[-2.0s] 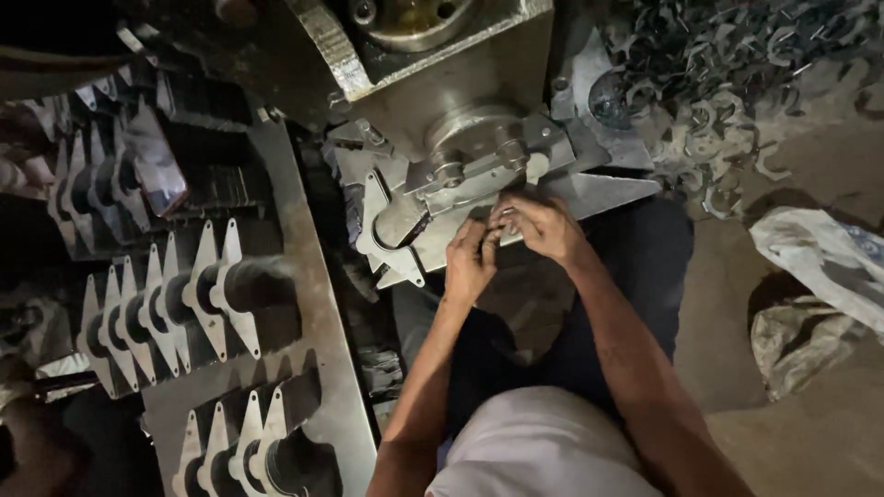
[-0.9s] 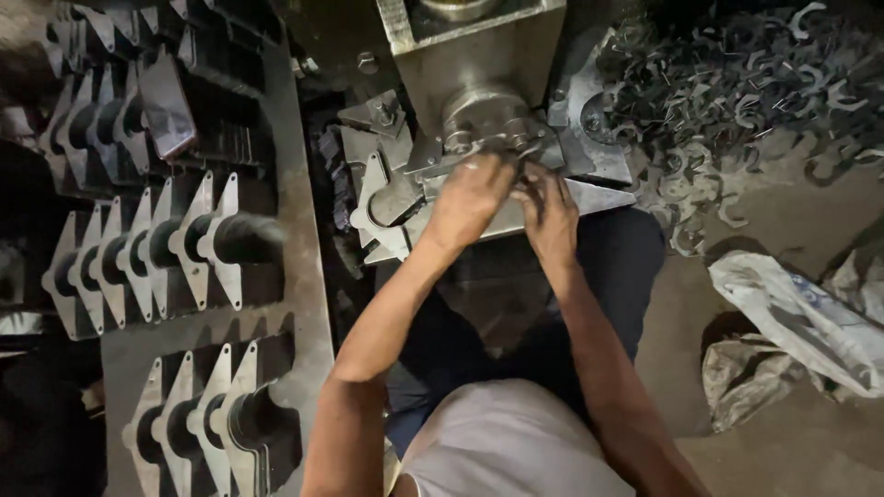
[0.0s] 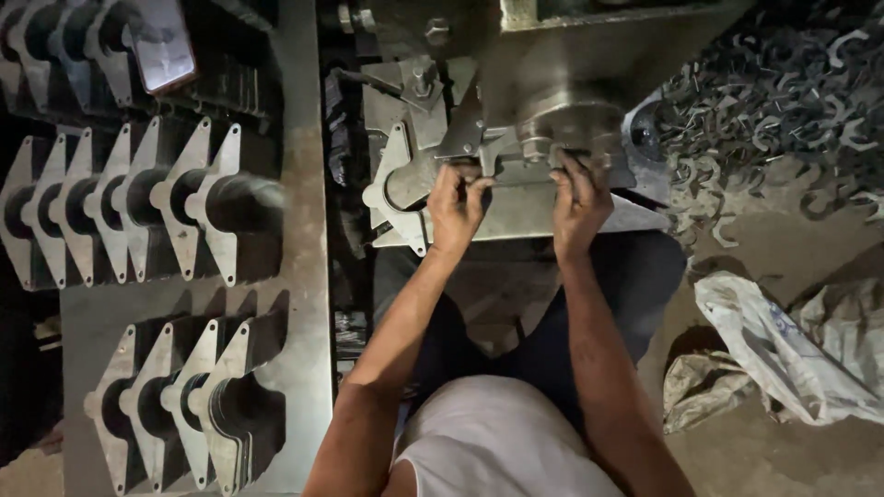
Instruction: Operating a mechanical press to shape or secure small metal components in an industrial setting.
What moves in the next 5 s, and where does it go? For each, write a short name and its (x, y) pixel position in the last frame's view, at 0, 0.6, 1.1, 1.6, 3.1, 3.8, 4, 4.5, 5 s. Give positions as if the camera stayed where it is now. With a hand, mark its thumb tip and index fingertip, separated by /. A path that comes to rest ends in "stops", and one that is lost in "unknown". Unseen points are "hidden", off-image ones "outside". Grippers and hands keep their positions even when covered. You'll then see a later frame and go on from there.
flat notched metal bracket: (378, 193) (378, 193) (374, 178) (479, 190) (544, 182) (560, 180) (560, 184) (539, 167) (497, 144)
left hand: (483, 179)/(474, 176) (466, 185)/(451, 178) (362, 178)/(363, 189) (469, 187)/(466, 214) (495, 228)/(502, 208) (499, 227)/(503, 215) (503, 239)/(511, 220) (526, 191)/(529, 152) (468, 188)/(457, 183)
right hand: (562, 173)/(562, 158) (557, 176)/(565, 178) (688, 176)/(652, 173) (506, 214)/(494, 232) (523, 222)/(506, 220) (532, 208)/(514, 201) (529, 197)/(550, 163) (540, 189)/(557, 168) (539, 181)/(540, 164)

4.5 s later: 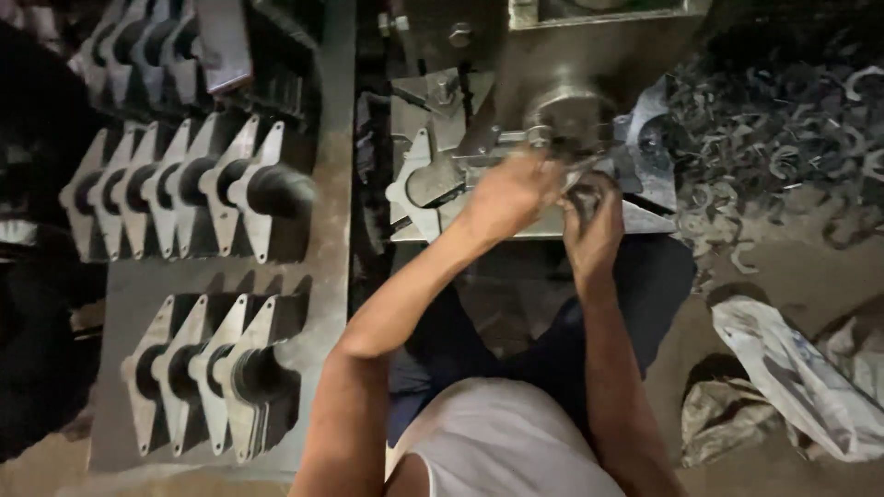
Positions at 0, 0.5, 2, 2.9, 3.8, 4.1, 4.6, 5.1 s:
flat notched metal bracket: (570, 177) (530, 155) hidden hidden hidden hidden hidden hidden
flat notched metal bracket: (401, 192) (401, 192) (408, 196) (491, 188) (501, 202) (575, 175) (587, 188) (564, 189)
left hand: (556, 200)/(561, 163) (501, 196)/(490, 191) (403, 195)/(394, 200) (494, 220)/(486, 226) (503, 207)/(508, 198) (513, 234)/(519, 224) (518, 234)/(520, 226) (532, 223)/(563, 197)
right hand: (570, 199)/(588, 180) (570, 192)/(571, 175) (713, 200)/(655, 203) (526, 213)/(520, 230) (567, 237)/(547, 233) (542, 211)/(533, 208) (544, 217)/(532, 214) (570, 207)/(589, 193)

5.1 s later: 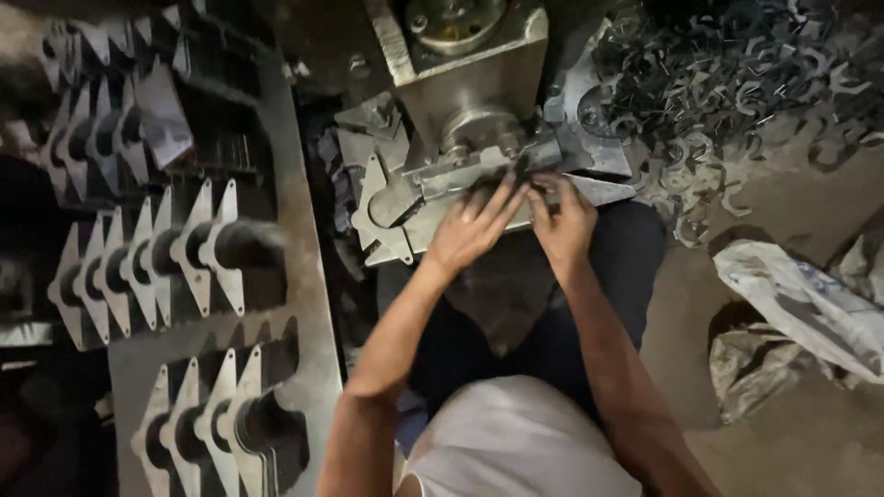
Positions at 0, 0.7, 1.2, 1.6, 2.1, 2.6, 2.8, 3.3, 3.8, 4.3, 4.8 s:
flat notched metal bracket: (517, 177) (484, 155) (484, 155) (482, 157) hidden hidden hidden hidden hidden hidden hidden
flat notched metal bracket: (363, 217) (363, 217) (363, 217) (363, 217) (376, 212) (456, 211) (449, 199) (471, 197) (481, 201) (521, 182) (525, 186)
left hand: (497, 215)/(519, 184) (459, 200)/(450, 190) (458, 196)/(446, 191) (453, 193)/(439, 188) (365, 219)/(360, 228) (450, 211)/(448, 228) (436, 196)/(443, 218) (475, 234)/(464, 230) (467, 209)/(468, 187) (473, 229)/(478, 218) (481, 230)/(481, 218)
right hand: (528, 192)/(543, 174) (522, 184)/(521, 170) (524, 177)/(525, 165) (524, 176)/(528, 161) (571, 173)/(572, 182) (491, 237)/(479, 254) (481, 220)/(482, 241) (506, 211)/(502, 229) (511, 200)/(503, 199) (505, 218)/(494, 224) (503, 215)/(487, 213)

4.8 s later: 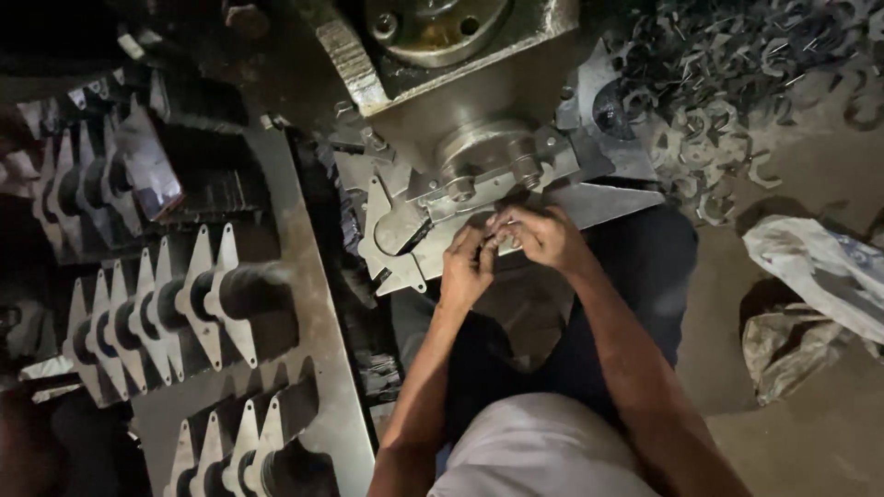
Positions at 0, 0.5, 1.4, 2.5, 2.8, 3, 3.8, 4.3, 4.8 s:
flat notched metal bracket: (533, 189) (530, 199) (475, 176) (471, 177) hidden hidden hidden hidden hidden
flat notched metal bracket: (370, 243) (370, 243) (370, 243) (372, 233) (368, 234) (371, 228) (451, 214) (443, 215) (479, 206)
left hand: (493, 239)/(491, 227) (497, 262)/(505, 237) (460, 218)/(453, 214) (363, 241)/(356, 250) (347, 246)/(342, 241) (370, 240)/(374, 243) (452, 220)/(454, 234) (457, 245)/(450, 241) (458, 219)/(457, 203)
right hand: (514, 222)/(497, 221) (521, 216)/(544, 156) (527, 191)/(522, 177) (519, 193)/(520, 192) (688, 137)/(639, 153) (595, 196)/(578, 217) (497, 231)/(496, 241) (488, 225)/(487, 239) (520, 207)/(495, 200)

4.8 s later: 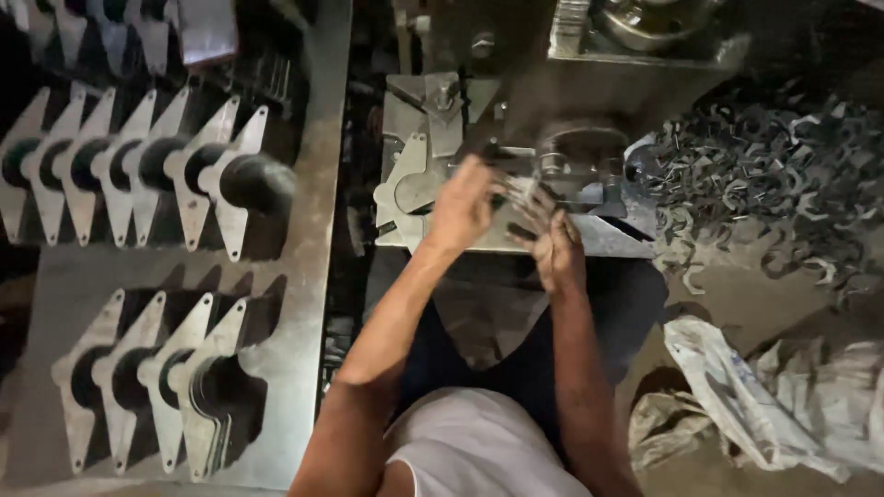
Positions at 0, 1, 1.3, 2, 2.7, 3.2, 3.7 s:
flat notched metal bracket: (519, 195) (566, 196) (567, 206) (538, 165) (524, 159) (516, 172) hidden
flat notched metal bracket: (388, 192) (388, 192) (388, 192) (388, 192) (388, 192) (388, 192) (384, 166)
left hand: (488, 200)/(496, 185) (512, 238)/(512, 236) (512, 238)/(517, 229) (511, 204)/(502, 166) (493, 191)/(486, 188) (465, 182)/(447, 164) (380, 168)/(381, 179)
right hand: (560, 209)/(533, 196) (538, 224)/(526, 218) (548, 222)/(591, 180) (552, 215)/(569, 192) (562, 194)/(564, 181) (552, 192)/(564, 180) (667, 208)/(645, 215)

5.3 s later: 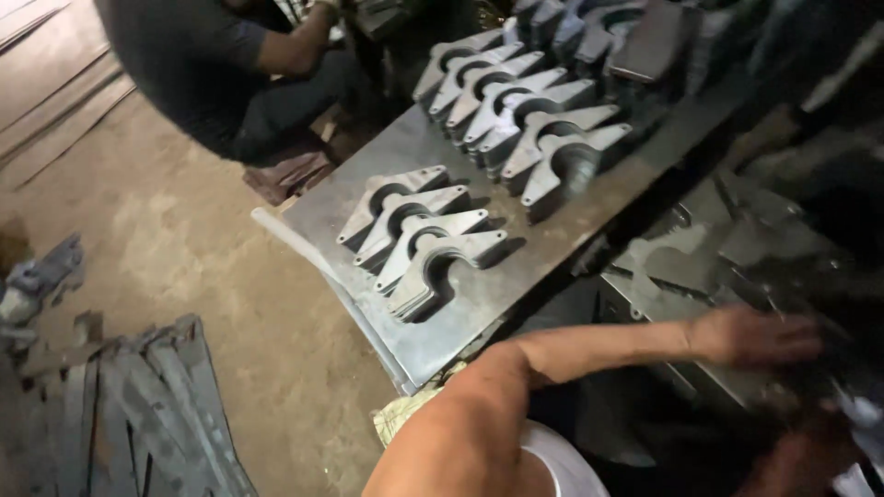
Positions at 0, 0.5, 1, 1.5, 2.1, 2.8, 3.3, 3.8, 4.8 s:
flat notched metal bracket: hidden (809, 378) (878, 438) outside (854, 368) (849, 361) (830, 369) hidden hidden
flat notched metal bracket: (638, 258) (638, 258) (638, 258) (638, 258) (638, 258) (638, 258) (638, 258) (664, 256) (764, 340)
left hand: (775, 350)/(815, 343) (751, 373)/(778, 356) (759, 377)/(774, 374) (752, 384)/(779, 382) (783, 360)/(806, 329) (776, 345)/(780, 341) (771, 335)/(773, 316) (666, 243)/(657, 241) (741, 346)/(717, 340)

